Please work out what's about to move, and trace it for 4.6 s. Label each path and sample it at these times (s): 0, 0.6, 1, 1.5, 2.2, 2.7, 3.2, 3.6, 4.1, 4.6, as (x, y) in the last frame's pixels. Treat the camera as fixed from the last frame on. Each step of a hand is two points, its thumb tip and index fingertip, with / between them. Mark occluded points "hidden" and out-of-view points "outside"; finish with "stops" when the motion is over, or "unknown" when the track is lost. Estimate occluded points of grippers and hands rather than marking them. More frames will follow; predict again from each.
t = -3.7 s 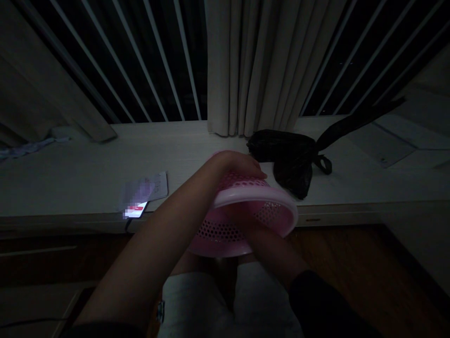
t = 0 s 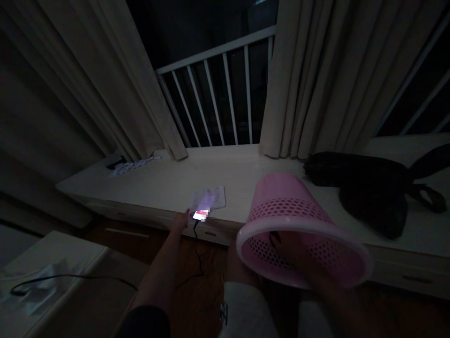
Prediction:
pink perforated plastic basket: (299, 233) (321, 234) (330, 233) (334, 232) (334, 233) (335, 233) (318, 228) (321, 231) (320, 221) (320, 224)
printed white paper sheet: (208, 199) (208, 199) (208, 199) (208, 199) (203, 183) (211, 197) (215, 196) stops
small dark scrubbing pad: (275, 238) (286, 239) (288, 234) (292, 233) (293, 232) (291, 231) (293, 230) (294, 230) (295, 229) (297, 234)
left hand: (191, 209)/(190, 221) (194, 212)/(191, 215) (193, 211)/(192, 217) (192, 212)/(194, 217) (186, 194)/(188, 196) (200, 197)/(200, 195) (364, 233)/(353, 206) (382, 216)/(354, 195) (349, 198)/(352, 196) (357, 203)/(355, 200)
right hand: (273, 235)/(272, 228) (282, 232)/(283, 224) (284, 228)/(282, 225) (286, 227)/(285, 225) (287, 227)/(286, 225) (286, 227)/(284, 223) (284, 223)/(282, 218) (289, 220)/(290, 214) (290, 220)/(291, 222) (289, 226)/(293, 224)

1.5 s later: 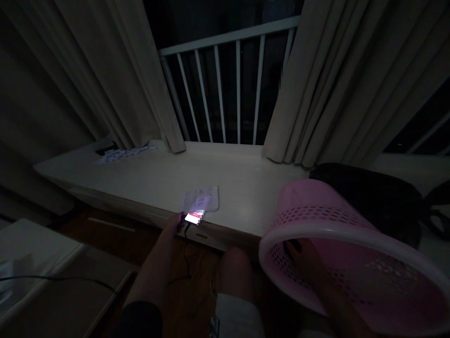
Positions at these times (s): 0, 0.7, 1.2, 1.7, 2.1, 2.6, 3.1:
pink perforated plastic basket: (341, 253) (341, 254) (343, 255) (330, 251) (332, 254) (330, 241) (330, 245)
printed white paper sheet: (201, 199) (200, 182) (207, 198) (213, 200) stops
left hand: (184, 212)/(186, 218) (180, 193)/(182, 195) (196, 198)/(195, 195) (405, 277)/(388, 237) (429, 257)/(385, 222) (378, 224)/(380, 222) (390, 233)/(384, 227)
right hand: (287, 241)/(286, 237) (288, 241)/(287, 237) (287, 240)/(285, 235) (286, 236)/(283, 230) (292, 234)/(293, 227) (292, 233)/(293, 235) (291, 240)/(294, 238)

